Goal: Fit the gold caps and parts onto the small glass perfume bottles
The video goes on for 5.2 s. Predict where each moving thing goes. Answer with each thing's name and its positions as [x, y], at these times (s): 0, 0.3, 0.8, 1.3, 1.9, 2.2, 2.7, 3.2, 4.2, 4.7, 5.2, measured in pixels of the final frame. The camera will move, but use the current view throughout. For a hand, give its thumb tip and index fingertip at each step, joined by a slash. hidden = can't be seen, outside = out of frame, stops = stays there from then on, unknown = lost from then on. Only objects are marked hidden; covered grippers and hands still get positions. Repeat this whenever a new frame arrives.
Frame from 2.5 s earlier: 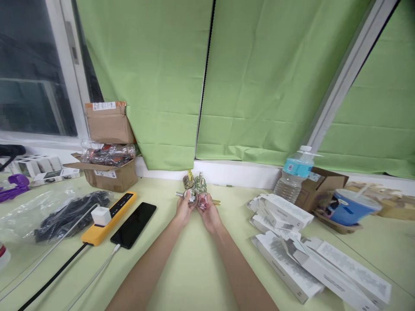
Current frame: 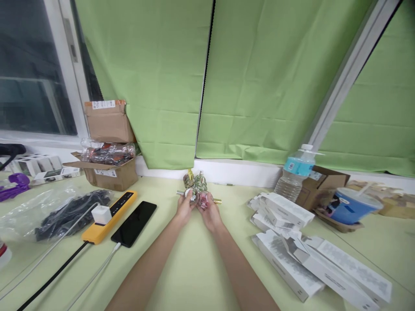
left hand: [192, 191]/[192, 191] [192, 191]/[192, 191] [192, 191]/[192, 191] [192, 191]/[192, 192] [192, 191]/[192, 192] [192, 191]/[192, 192] [192, 191]/[192, 192] [192, 191]/[192, 192] [193, 191]/[192, 191] [197, 194]/[193, 191] [199, 197]/[197, 196]

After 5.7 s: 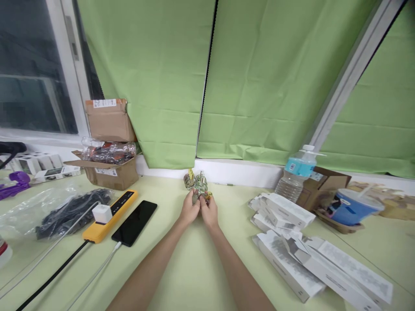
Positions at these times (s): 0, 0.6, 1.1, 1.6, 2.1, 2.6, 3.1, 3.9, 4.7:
left hand: [200, 200]/[201, 191] [197, 192]/[201, 190] [193, 189]/[197, 190] [190, 188]/[197, 192] [189, 187]/[198, 191] [190, 188]/[198, 192] [191, 188]/[199, 191] [209, 202]/[206, 194] [211, 204]/[209, 199]
right hand: [203, 197]/[203, 193] [197, 197]/[200, 187] [194, 201]/[198, 197] [200, 198]/[205, 197] [195, 200]/[199, 197] [194, 200]/[198, 197] [201, 195]/[201, 191] [215, 193]/[202, 199] [214, 192]/[202, 199]

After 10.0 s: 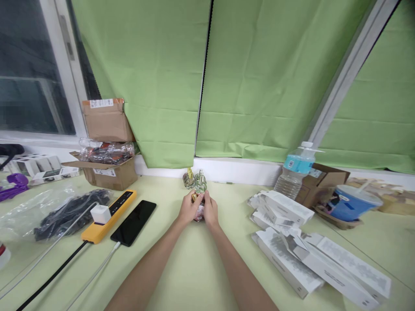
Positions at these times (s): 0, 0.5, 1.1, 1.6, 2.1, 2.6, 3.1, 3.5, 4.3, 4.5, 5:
right hand: [206, 191]/[198, 195] [206, 191]/[199, 196] [207, 193]/[197, 198] [205, 193]/[197, 197] [206, 192]/[198, 198] [204, 193]/[197, 197] [204, 193]/[197, 198] [203, 195]/[197, 198] [204, 194]/[197, 201] [203, 194]/[197, 204] [203, 194]/[199, 205]

